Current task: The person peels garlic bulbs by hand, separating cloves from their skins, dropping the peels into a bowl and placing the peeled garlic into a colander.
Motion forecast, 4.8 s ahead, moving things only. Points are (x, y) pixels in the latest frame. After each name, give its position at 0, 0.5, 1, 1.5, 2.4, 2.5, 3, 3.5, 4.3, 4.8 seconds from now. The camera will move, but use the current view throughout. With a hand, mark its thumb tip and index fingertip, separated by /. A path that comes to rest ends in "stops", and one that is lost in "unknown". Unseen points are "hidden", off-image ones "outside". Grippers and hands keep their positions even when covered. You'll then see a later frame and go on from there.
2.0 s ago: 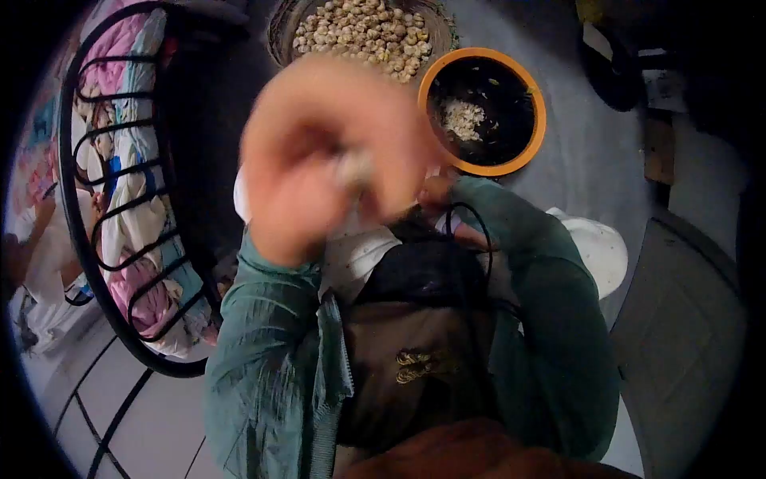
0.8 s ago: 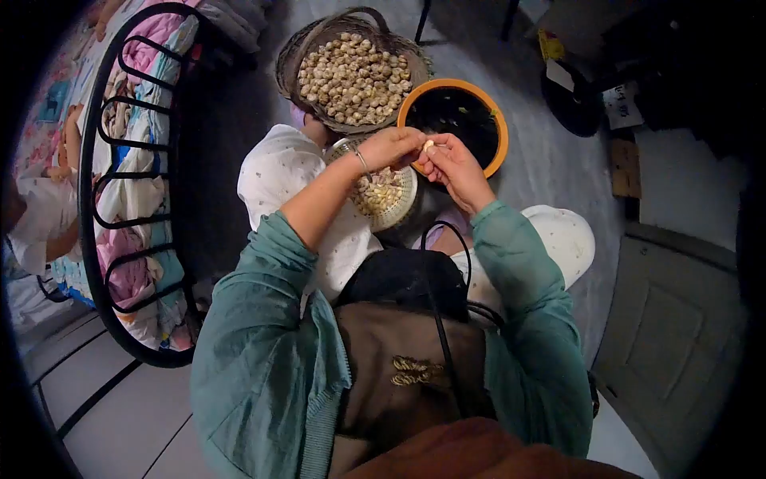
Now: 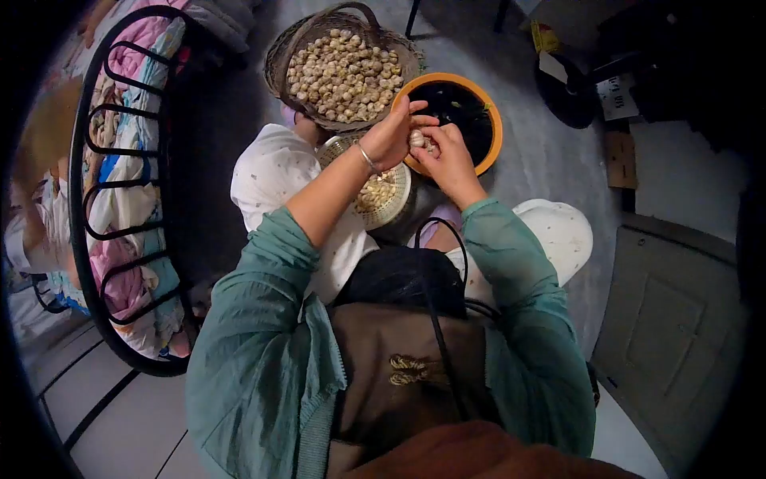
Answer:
small garlic bulb: (418, 139) (433, 130) (441, 128) (434, 123) (439, 130) (438, 129) (446, 127) stops
left hand: (402, 92)/(429, 104) (432, 112)/(430, 137) (435, 111)/(440, 128) (426, 103)/(429, 124) (442, 113)/(438, 122) (437, 108)/(435, 123) (446, 115)/(439, 120) (437, 103)/(440, 122) (447, 113)/(445, 129) (438, 104)/(441, 123)
right hand: (416, 149)/(422, 129) (433, 134)/(434, 117) (432, 131)/(435, 113) (432, 131)/(433, 112) (434, 134)/(437, 114) (434, 132)/(438, 115) (445, 131)/(445, 114) (443, 129)/(442, 111) stops

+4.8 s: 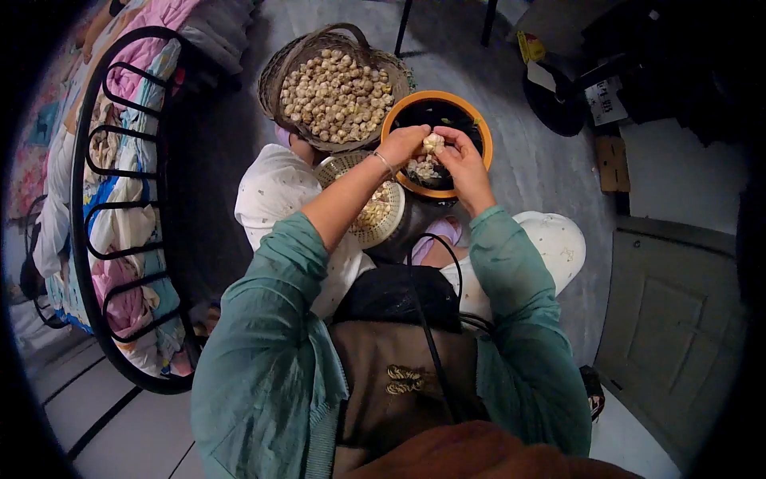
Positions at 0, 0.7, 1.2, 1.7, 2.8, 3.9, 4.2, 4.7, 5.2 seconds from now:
left hand: (426, 123)/(431, 142) (433, 127)/(434, 141) (432, 123)/(425, 131) (442, 135)/(435, 142) (438, 137)/(434, 145) (435, 132)/(436, 138) stops
right hand: (436, 145)/(436, 130) (442, 139)/(436, 125) (447, 137)/(445, 126) (440, 141)/(442, 135) (444, 136)/(436, 136) (446, 135)/(441, 133) (442, 137)/(436, 134) (457, 132)/(445, 135) (444, 136)/(441, 135)

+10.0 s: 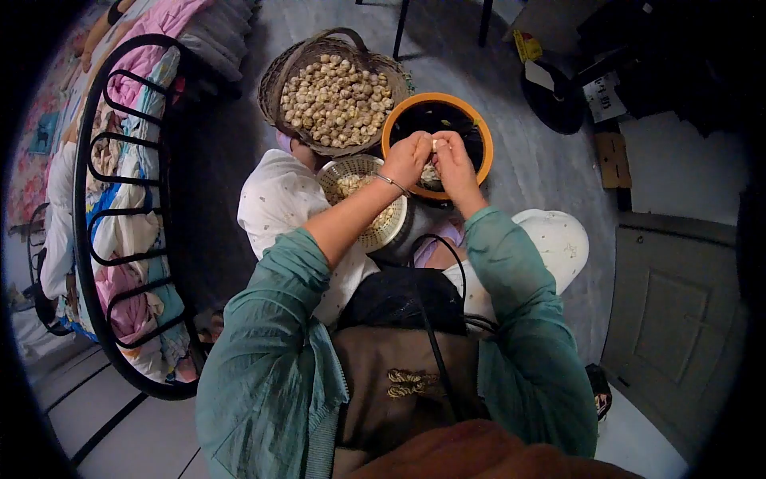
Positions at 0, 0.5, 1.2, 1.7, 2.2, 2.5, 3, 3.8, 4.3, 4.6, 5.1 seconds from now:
small garlic bulb: (437, 145) (440, 147) (442, 140) (437, 140) (444, 139) (442, 140) (441, 142) (429, 172) hidden hidden hidden
left hand: (431, 133)/(429, 143) (431, 128)/(430, 145) (446, 142)/(440, 142) (441, 143)/(432, 141) (437, 132)/(442, 136) (435, 129)/(440, 134) (443, 138)/(439, 138) (430, 175)/(428, 157) (367, 99)/(370, 101) (346, 88)/(348, 90) (346, 136)/(337, 131)
right hand: (438, 138)/(432, 137) (452, 132)/(438, 134) (451, 130)/(441, 132) (445, 131)/(440, 134) (457, 128)/(445, 131) (454, 128)/(442, 131) (446, 131)/(443, 135) (431, 147)/(415, 154) (412, 157)/(392, 160) (443, 141)/(424, 138) (454, 139)/(438, 137)

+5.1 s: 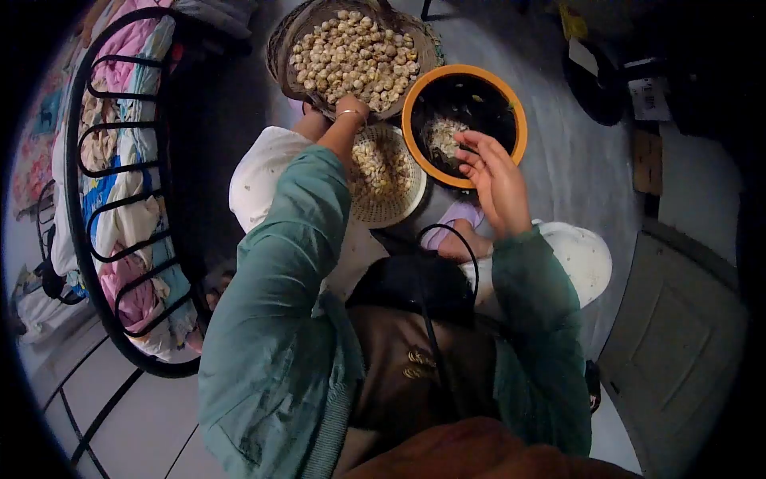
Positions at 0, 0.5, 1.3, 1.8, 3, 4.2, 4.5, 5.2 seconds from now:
garlic bulb: hidden hidden hidden hidden hidden hidden (398, 44) (464, 133)
left hand: (364, 103)/(354, 97) (388, 99)/(369, 84) (384, 96)/(387, 82) (401, 84)/(402, 67) (408, 77)/(410, 59) (386, 57)/(377, 46) (402, 46)/(404, 40) (458, 134)/(469, 131)
right hand: (486, 138)/(468, 132) (469, 139)/(456, 132) (462, 137)/(453, 134) unknown

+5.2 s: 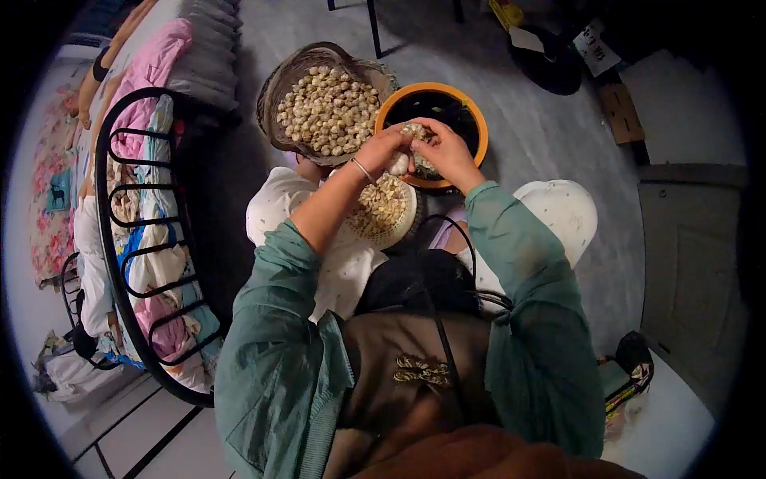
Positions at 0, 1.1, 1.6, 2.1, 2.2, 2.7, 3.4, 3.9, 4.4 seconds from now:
garlic bulb: (414, 132) (434, 125) (425, 132) (429, 131) (437, 128) (438, 127) (428, 130) (428, 125) (430, 133)
left hand: (408, 133)/(420, 130) (429, 133)/(419, 131) (423, 135)/(412, 137) (421, 130)/(411, 134) stops
right hand: (414, 142)/(415, 119) (441, 112)/(430, 129) (430, 119)/(427, 125) (440, 116)/(427, 134) (446, 114)/(434, 131) (448, 113)/(431, 124) (433, 120)/(425, 122) (436, 116)/(425, 119) (440, 118)/(428, 127)

